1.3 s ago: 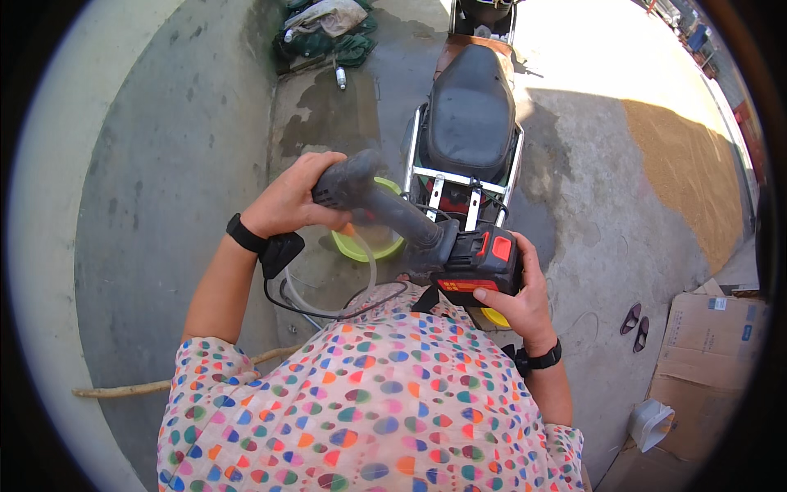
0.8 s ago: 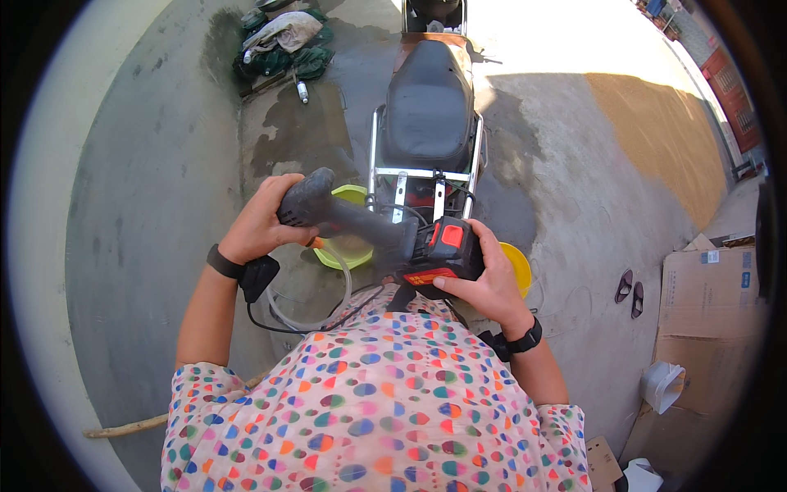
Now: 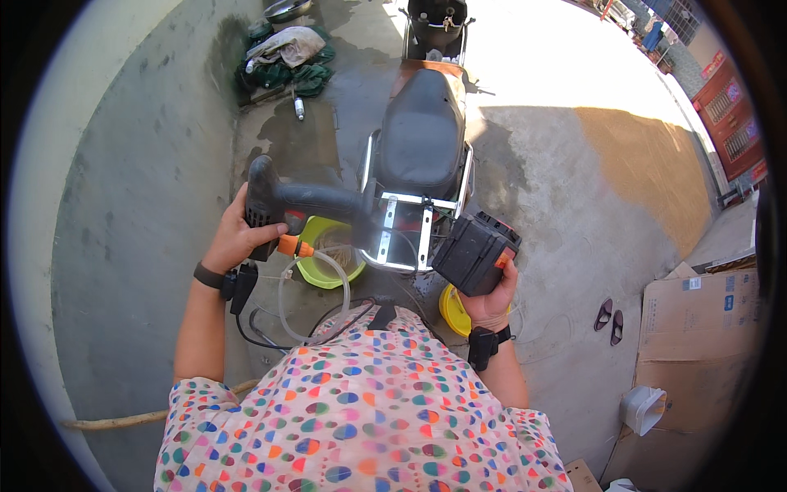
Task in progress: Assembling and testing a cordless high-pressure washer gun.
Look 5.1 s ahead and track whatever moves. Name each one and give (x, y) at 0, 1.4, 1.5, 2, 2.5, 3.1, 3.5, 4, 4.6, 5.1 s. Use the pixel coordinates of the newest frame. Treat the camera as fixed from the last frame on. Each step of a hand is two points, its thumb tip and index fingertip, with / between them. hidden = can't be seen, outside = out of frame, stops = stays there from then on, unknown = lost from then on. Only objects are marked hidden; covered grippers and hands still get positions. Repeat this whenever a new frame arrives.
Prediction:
black cordless pressure washer gun: (273, 199) (306, 202) (305, 203) (302, 210) (297, 196) (304, 192) (292, 194) (259, 202) (264, 178) (282, 214)
black and red battery pack: (476, 252) (478, 228) (477, 228) (469, 231) (485, 226) (494, 223) (492, 223) (460, 254) (444, 265) (440, 275)
left hand: (282, 223)/(271, 178) (316, 237)/(304, 182) (316, 238)/(304, 182) (316, 246)/(302, 199) (315, 229)/(301, 179) (320, 229)/(304, 177) (314, 227)/(299, 181) (275, 232)/(262, 177) (270, 218)/(268, 155) (291, 246)/(288, 194)
right hand: (509, 258)/(486, 232) (499, 254)/(495, 218) (500, 253)/(496, 217) (491, 252)/(486, 215) (522, 234)/(495, 210) (517, 238)/(487, 218) (512, 241)/(484, 218) (455, 292)/(499, 229) (448, 305)/(487, 228) (437, 305)/(464, 235)

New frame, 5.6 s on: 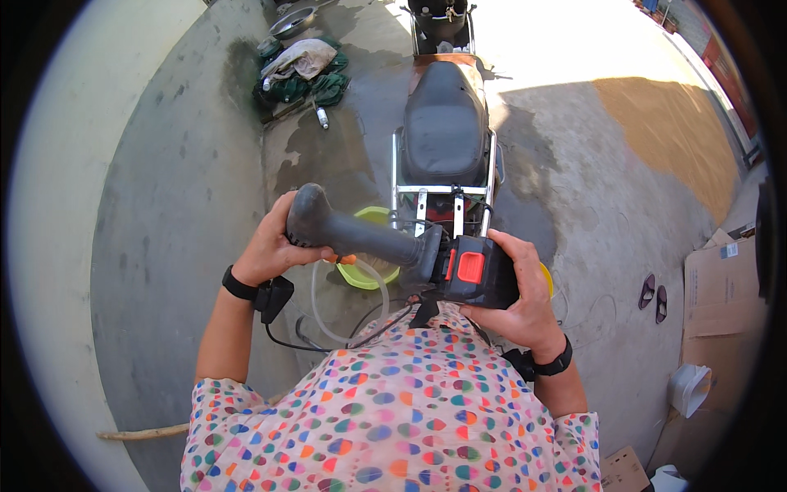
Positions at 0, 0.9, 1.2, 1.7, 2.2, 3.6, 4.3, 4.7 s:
black cordless pressure washer gun: (317, 223) (309, 228) (306, 231) (310, 235) (304, 238) (310, 248) (309, 245) (298, 242)
left hand: (327, 250)/(320, 205) (312, 256)/(306, 205) (315, 262)/(307, 212) (319, 263)/(311, 219) (314, 263)/(307, 218) (315, 266)/(309, 221) (323, 266)/(315, 225) (317, 268)/(308, 227)
right hand: (472, 302)/(494, 232) (463, 315)/(489, 243) (468, 311)/(493, 239) (473, 312)/(498, 236) (470, 318)/(498, 240) (470, 320)/(495, 243) (478, 316)/(504, 237) (488, 316)/(516, 241)

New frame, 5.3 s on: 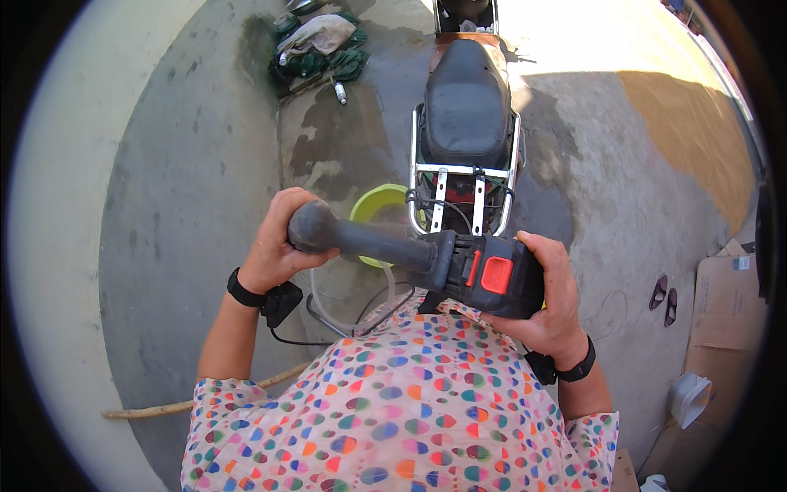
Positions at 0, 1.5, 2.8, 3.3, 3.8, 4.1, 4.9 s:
black cordless pressure washer gun: (320, 230) (444, 2) (420, 161) (433, 181) (416, 179) (496, 221) (383, 330)
black and red battery pack: (494, 276) (512, 208) (423, 330) (451, 351) (468, 315) (446, 322) (366, 398)
left hand: (327, 249)/(317, 202) (459, 41)/(453, 35) (458, 236)/(455, 247) (466, 247)/(475, 256) (469, 247)/(439, 195) (515, 334)/(455, 248) (263, 334)/(271, 324)
right hand: (492, 311)/(523, 236) (476, 234)/(536, 177) (444, 352)/(460, 243) (464, 367)/(479, 258) (472, 309)/(486, 231) (494, 323)/(497, 290) (373, 371)/(384, 357)

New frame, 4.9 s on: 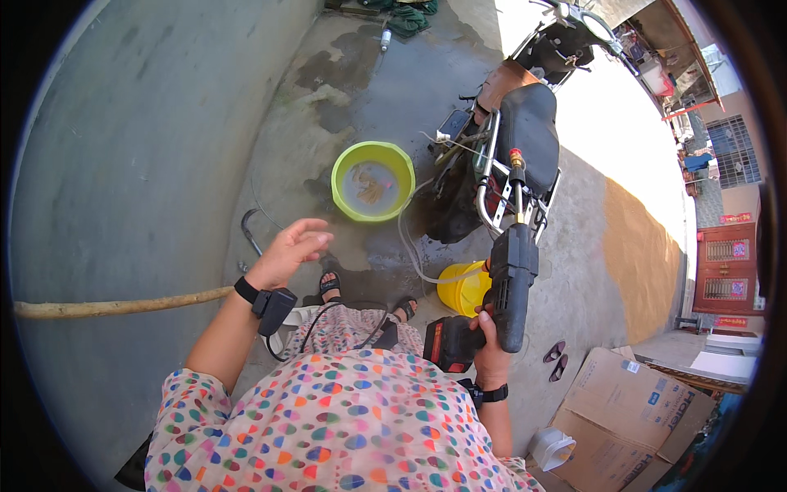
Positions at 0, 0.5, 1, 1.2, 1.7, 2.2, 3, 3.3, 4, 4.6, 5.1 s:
black cordless pressure washer gun: (512, 277) (521, 355) (524, 432) (503, 434) (459, 433) (468, 417) (420, 432) (398, 418) (389, 399) (366, 373) (377, 380)
black and red battery pack: (449, 344) (478, 402) (510, 460) hidden hidden hidden (398, 459) (375, 447) (372, 433) (354, 414) (360, 418)
left hand: (324, 234)/(326, 224) (306, 309)/(305, 296) (509, 410)/(509, 393) (498, 424)/(496, 408) (347, 460)/(339, 448) (314, 460)/(306, 448) (193, 440)/(190, 430) (182, 430)/(180, 420) (177, 417)/(176, 407) (164, 394)/(165, 387) (173, 398)/(174, 391)
right hand: (482, 315)/(488, 303) (493, 389)/(501, 375) (510, 455)/(516, 446) (496, 453)/(500, 446) (457, 452)/(460, 445) (456, 437)/(462, 432) (402, 442)/(408, 441) (381, 430)/(386, 426) (372, 415)/(377, 413) (350, 390)/(356, 390) (359, 397)/(365, 396)

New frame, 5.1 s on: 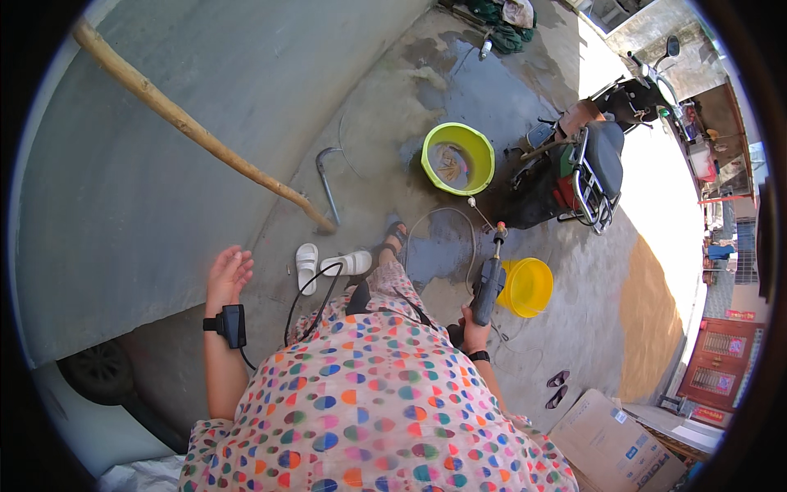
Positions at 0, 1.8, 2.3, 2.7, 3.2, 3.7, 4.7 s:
black cordless pressure washer gun: (488, 287) (512, 177) (514, 173) (520, 166) (520, 163) (522, 162) (527, 163)
black and red battery pack: (455, 335) hidden hidden (492, 186) stops
left hand: (237, 251)/(239, 245) (439, 5)/(434, 10) (441, 4)/(435, 9) (421, 5)/(417, 11) (412, 6)/(408, 11) stops
right hand: (464, 306)/(467, 307) (494, 178)/(498, 187) (493, 175)/(499, 182) (498, 168)/(501, 175) (502, 167)/(502, 175) stops

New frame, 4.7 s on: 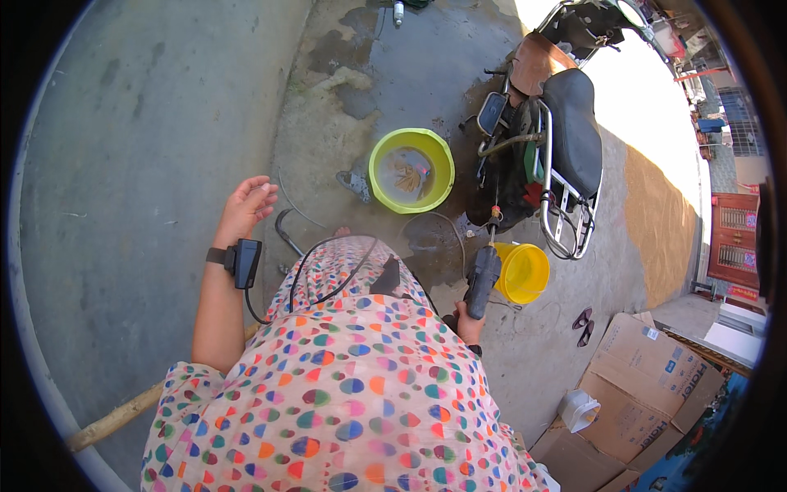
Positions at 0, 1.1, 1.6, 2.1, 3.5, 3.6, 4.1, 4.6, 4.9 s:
black cordless pressure washer gun: (483, 278) (490, 257) (492, 251) (489, 261) (490, 251) (490, 251) (486, 252) (498, 241) (509, 228)
black and red battery pack: (449, 323) (450, 313) (453, 312) (451, 309) (455, 317) (456, 317) (454, 321) (472, 313) (486, 297)
left hand: (267, 183)/(268, 177) (266, 181)/(267, 176) (260, 187)/(262, 181) (260, 183)/(263, 179) (274, 175)/(276, 169) (277, 175)/(277, 169) (284, 172)/(282, 165) (311, 181)/(306, 173) (317, 187)/(311, 178)
right hand: (458, 300)/(461, 303) (466, 279)/(468, 282) (468, 273)/(469, 276) (463, 280)/(464, 284) (470, 270)/(470, 274) (471, 270)/(471, 275) (468, 273)/(471, 275) (483, 262)/(486, 263) (498, 247)/(497, 249)

